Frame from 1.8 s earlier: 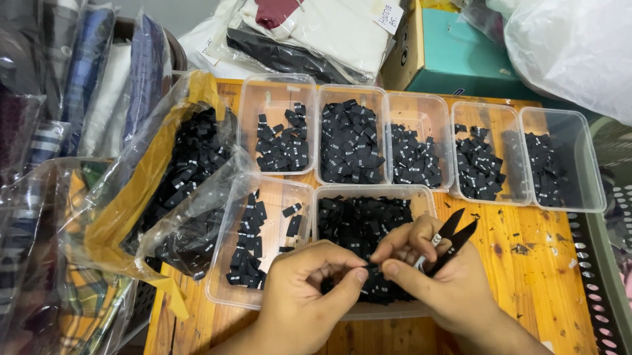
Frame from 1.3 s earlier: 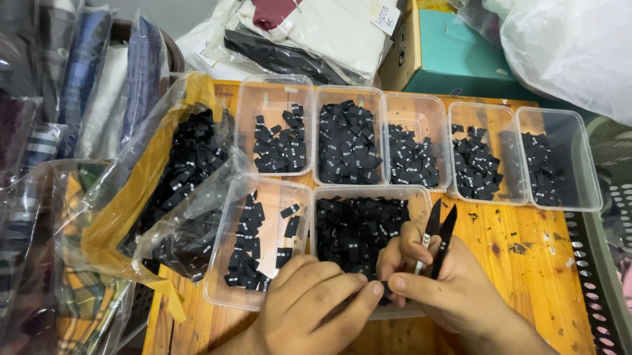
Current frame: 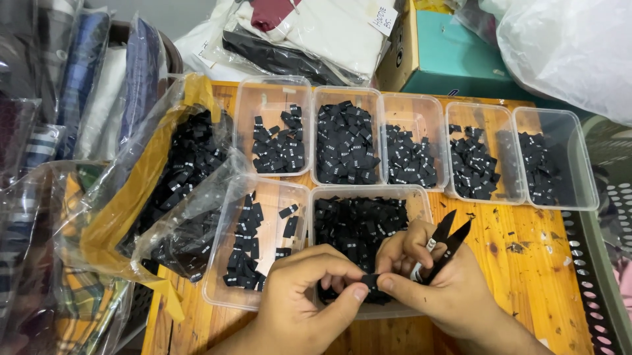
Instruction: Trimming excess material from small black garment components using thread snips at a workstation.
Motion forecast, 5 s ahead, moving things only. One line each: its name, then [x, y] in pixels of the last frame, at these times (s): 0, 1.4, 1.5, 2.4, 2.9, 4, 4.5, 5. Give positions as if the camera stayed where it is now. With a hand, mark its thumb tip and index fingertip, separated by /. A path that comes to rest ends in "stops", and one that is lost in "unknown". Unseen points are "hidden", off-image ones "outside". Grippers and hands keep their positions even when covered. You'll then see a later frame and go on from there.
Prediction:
black thread snips: [438, 248] [442, 257] [443, 253] [440, 255] [435, 264] [430, 258] [431, 254] [429, 252]
small black size label: [370, 281] [372, 288] [380, 296] [372, 295] [364, 285] stops
left hand: [365, 284]/[365, 281] [361, 289]/[359, 277] [359, 303]/[369, 294] [345, 283]/[345, 263] [355, 278]/[343, 240] [361, 286]/[349, 243] [357, 277]/[345, 239] [360, 280]/[348, 244]
right hand: [380, 275]/[425, 267] [387, 283]/[429, 273] [397, 286]/[428, 273] [383, 284]/[428, 275] [379, 279]/[422, 276] [372, 277]/[417, 271] [377, 275]/[418, 269] [372, 276]/[412, 268]

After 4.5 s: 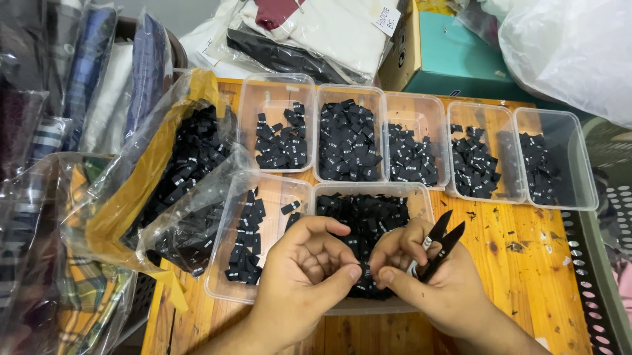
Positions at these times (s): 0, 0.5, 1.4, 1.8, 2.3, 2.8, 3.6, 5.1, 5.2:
black thread snips: [433, 248] [431, 246] [429, 242] [425, 237] [429, 241] [432, 243] [444, 253] [437, 246] [410, 245]
small black size label: [367, 272] [366, 274] [367, 279] [368, 284] [366, 280] [367, 274] [368, 272] [362, 262] [356, 254]
left hand: [360, 270]/[348, 233] [363, 272]/[351, 237] [362, 275]/[354, 240] [362, 280]/[359, 249] [359, 271]/[357, 245] [362, 276]/[351, 242] [372, 278]/[361, 268] [362, 268]/[363, 259] [356, 264]/[355, 255]
right hand: [380, 268]/[421, 262] [374, 270]/[414, 262] [373, 272]/[417, 260] [376, 278]/[414, 259] [374, 272]/[415, 257] [378, 267]/[414, 258] [379, 272]/[424, 268] [393, 254]/[414, 262] [413, 249]/[400, 263]

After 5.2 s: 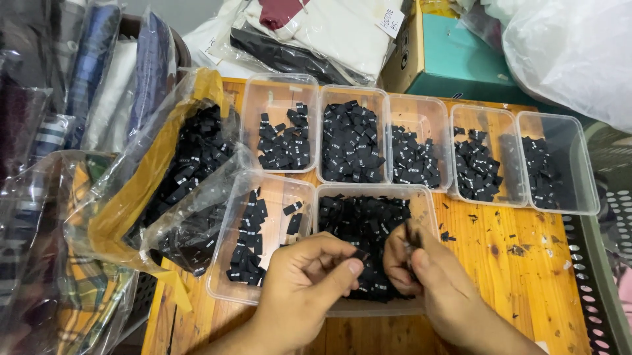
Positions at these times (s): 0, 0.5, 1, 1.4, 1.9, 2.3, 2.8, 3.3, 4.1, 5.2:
black thread snips: [414, 247] [408, 247] [410, 255] [381, 250] [370, 256] [370, 265] [371, 267] [369, 267] [371, 267] [389, 247]
small black size label: [359, 255] [360, 259] [369, 265] [353, 246] [346, 244] [346, 250] [347, 253] [347, 253] [347, 254] [356, 251]
left hand: [359, 266]/[358, 257] [360, 269]/[359, 256] [367, 273]/[367, 266] [345, 252]/[347, 245] [336, 251]/[339, 242] [339, 257]/[338, 250] [338, 258]/[340, 251] [338, 258]/[340, 251] [340, 258]/[341, 254] [348, 260]/[352, 244]
right hand: [417, 251]/[403, 265] [387, 261]/[377, 258] [376, 266]/[378, 266] [392, 256]/[364, 255] [380, 268]/[360, 251] [373, 277]/[354, 259] [370, 278]/[351, 256] [368, 279]/[348, 261] [368, 278]/[352, 256] [395, 259]/[372, 254]

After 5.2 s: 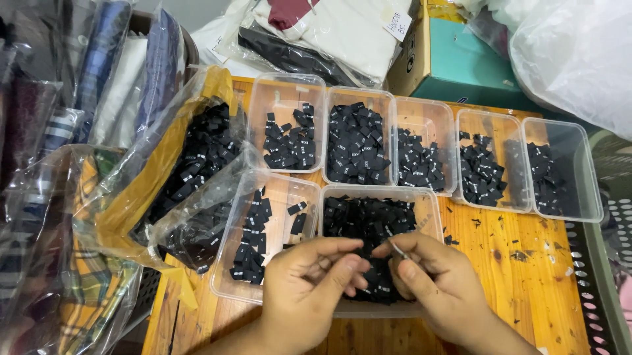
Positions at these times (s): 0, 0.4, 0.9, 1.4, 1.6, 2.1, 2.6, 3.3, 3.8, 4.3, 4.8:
black thread snips: [396, 249] [409, 260] [416, 243] [439, 235] [543, 194] [574, 221] [507, 242] [528, 254] [487, 274] [463, 258] [473, 253]
small black size label: [363, 252] [376, 278] [381, 266] [411, 239] [497, 185] hidden hidden hidden hidden hidden hidden
small black size label: hidden hidden hidden hidden hidden hidden hidden [456, 270] [466, 282] [456, 260] [442, 246]
left hand: [356, 261]/[360, 245] [383, 287]/[372, 247] [351, 276]/[367, 245] [350, 276]/[363, 250] [347, 263]/[359, 263] [380, 247]/[388, 251] [406, 256]/[407, 238] [451, 283]/[462, 282] [468, 290]/[462, 266] [458, 275]/[449, 258] [417, 253]/[445, 236]
right hand: [402, 262]/[378, 256] [388, 272]/[389, 280] [399, 256]/[400, 265] [415, 236]/[414, 244] [518, 189]/[516, 195] [559, 209]/[558, 200] [494, 244]/[489, 217] [508, 255]/[503, 233] [504, 282]/[464, 273] [484, 262]/[443, 256] [495, 260]/[450, 254]

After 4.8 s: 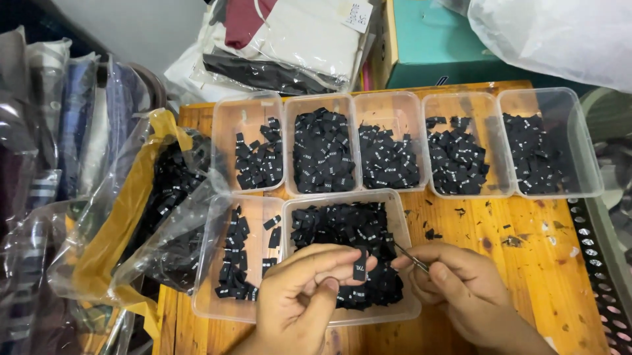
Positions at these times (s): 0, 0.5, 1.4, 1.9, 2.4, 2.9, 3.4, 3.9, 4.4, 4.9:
black thread snips: [415, 261] [423, 265] [580, 196] [519, 200] [459, 222] [453, 230] [453, 232] [399, 271] [402, 263] [404, 267]
left hand: [338, 274]/[360, 256] [351, 282]/[366, 260] [356, 265]/[368, 248] [351, 276]/[374, 275] [338, 274]/[358, 279] [331, 277]/[336, 293] [352, 279]/[350, 281] [346, 272]/[346, 270] [351, 285]/[354, 261] [355, 285]/[356, 268]
right hand: [433, 269]/[396, 263] [431, 287]/[396, 263] [549, 178]/[550, 183] [493, 195]/[500, 173] [441, 221]/[447, 201] [435, 229]/[439, 207] [434, 231]/[436, 216] [375, 281]/[373, 276] [379, 278]/[380, 277] [380, 276]/[379, 275]

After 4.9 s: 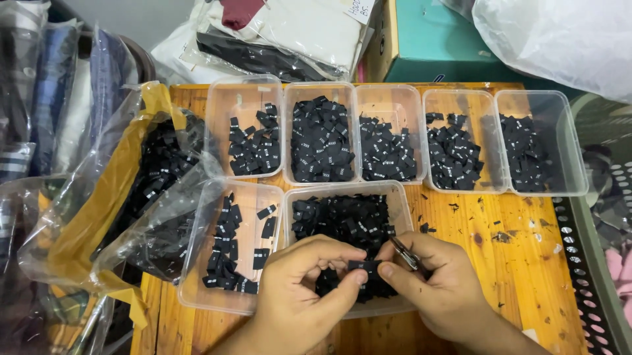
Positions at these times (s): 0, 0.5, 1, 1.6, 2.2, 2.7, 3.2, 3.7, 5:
black thread snips: [407, 256] [411, 251] [404, 260] [370, 254] [366, 268] [365, 268] [363, 267] stops
small black size label: [363, 266] [364, 265] [361, 265] [349, 244] [347, 253] stops
left hand: [362, 272]/[365, 254] [359, 273]/[358, 251] [366, 273]/[365, 252] [338, 250]/[340, 242] [337, 256]/[340, 248] [339, 258]/[342, 253] stops
right hand: [383, 265]/[381, 264] [390, 263]/[379, 258] [377, 269]/[377, 266] [381, 276]/[362, 271] [365, 285]/[352, 271] [365, 283]/[347, 273] [367, 286]/[349, 272] [365, 283]/[350, 272] [364, 280]/[349, 272]

